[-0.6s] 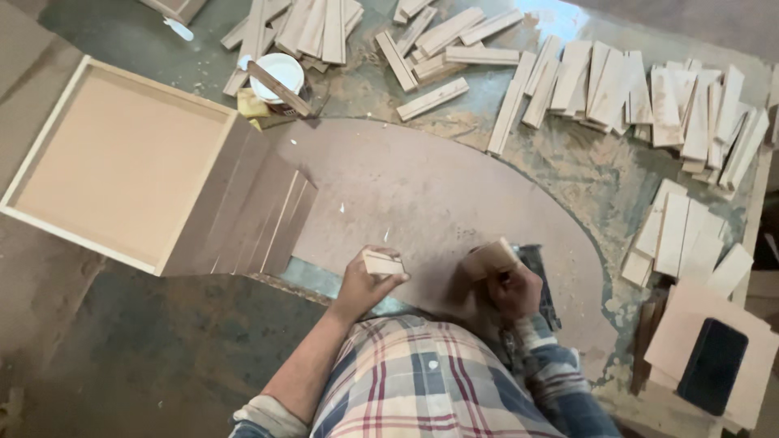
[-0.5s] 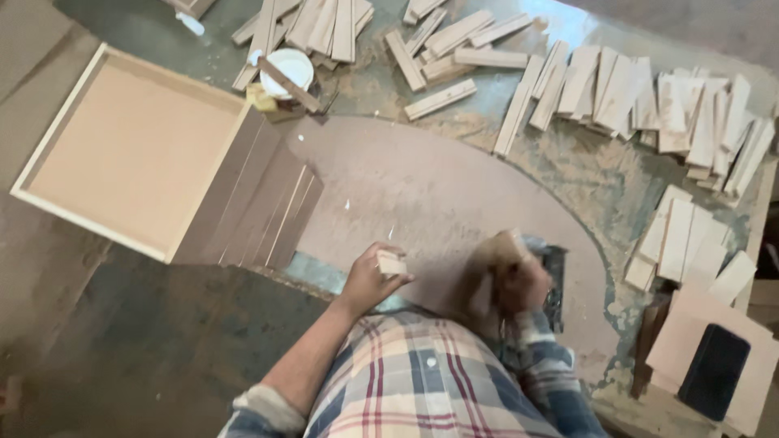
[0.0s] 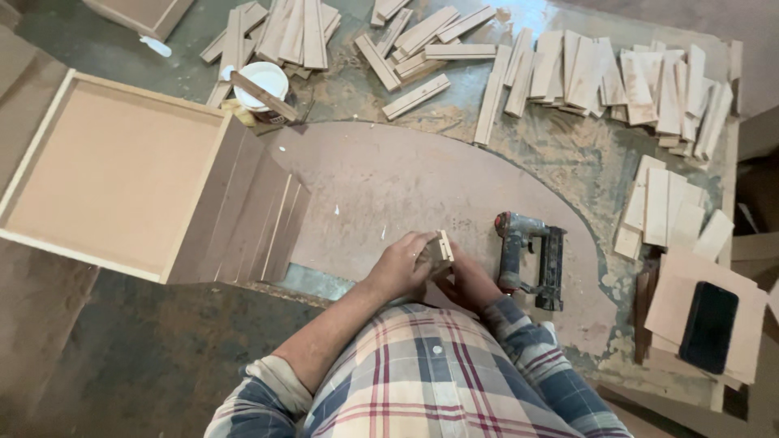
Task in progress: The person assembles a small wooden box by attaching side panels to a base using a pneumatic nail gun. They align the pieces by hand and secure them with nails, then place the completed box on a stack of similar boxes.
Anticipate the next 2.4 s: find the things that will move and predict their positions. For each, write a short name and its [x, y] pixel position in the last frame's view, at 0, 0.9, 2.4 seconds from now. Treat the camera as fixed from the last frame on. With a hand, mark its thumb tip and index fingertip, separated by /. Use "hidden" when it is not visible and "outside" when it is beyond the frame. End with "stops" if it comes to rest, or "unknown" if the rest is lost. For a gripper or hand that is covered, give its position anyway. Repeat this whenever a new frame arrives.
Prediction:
right hand: [433, 277]/[433, 246] [425, 266]/[429, 228] [423, 257]/[427, 232]

